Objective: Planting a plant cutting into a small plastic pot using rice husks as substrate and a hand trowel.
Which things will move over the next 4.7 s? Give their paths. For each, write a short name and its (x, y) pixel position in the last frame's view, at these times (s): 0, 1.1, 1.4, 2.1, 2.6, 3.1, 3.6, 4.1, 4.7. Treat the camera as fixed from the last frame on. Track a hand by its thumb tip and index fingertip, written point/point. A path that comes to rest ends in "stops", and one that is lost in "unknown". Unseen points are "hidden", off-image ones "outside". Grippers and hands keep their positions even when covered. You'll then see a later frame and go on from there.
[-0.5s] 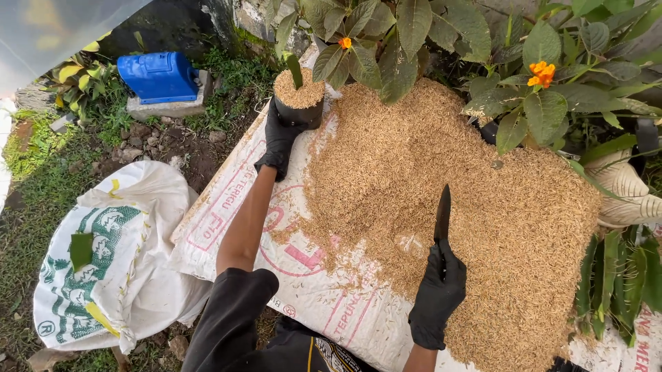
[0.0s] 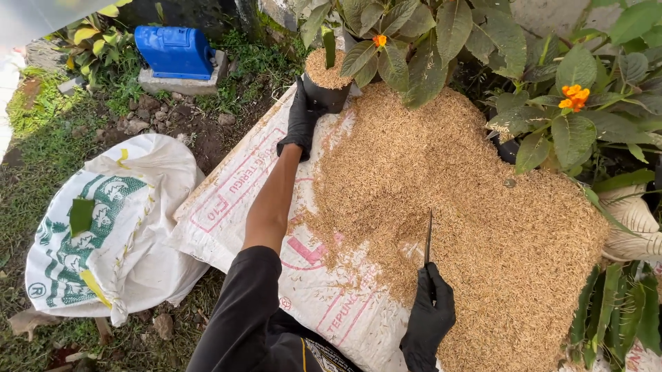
dark metal hand trowel: (428, 251) (389, 276) (409, 247) (430, 282) (474, 242) (398, 262) (469, 231) (432, 298) (398, 257)
left hand: (324, 109)/(296, 73) (311, 113)/(308, 102) (321, 225)/(328, 217) (388, 260)/(397, 240) (384, 256)/(392, 237) (354, 241)/(366, 237) stops
right hand: (422, 277)/(433, 266) (392, 305)/(397, 287) (415, 267)/(419, 253) (447, 304)/(447, 287) (476, 261)/(482, 248) (407, 282)/(407, 270) (470, 247)/(477, 239) (445, 322)/(444, 306) (400, 275)/(407, 267)

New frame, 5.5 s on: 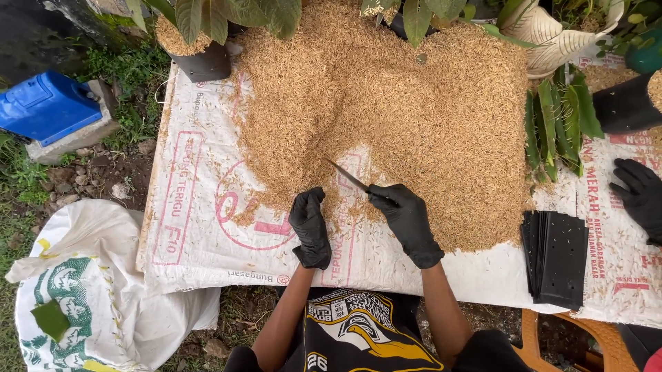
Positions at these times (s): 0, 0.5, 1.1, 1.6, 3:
dark metal hand trowel: (358, 183) (372, 156) (374, 158) (391, 133) (470, 115)
right hand: (368, 198)/(371, 188) (382, 166)/(384, 158) (384, 172)/(388, 162) (406, 142)/(407, 134) (474, 139)/(484, 131)

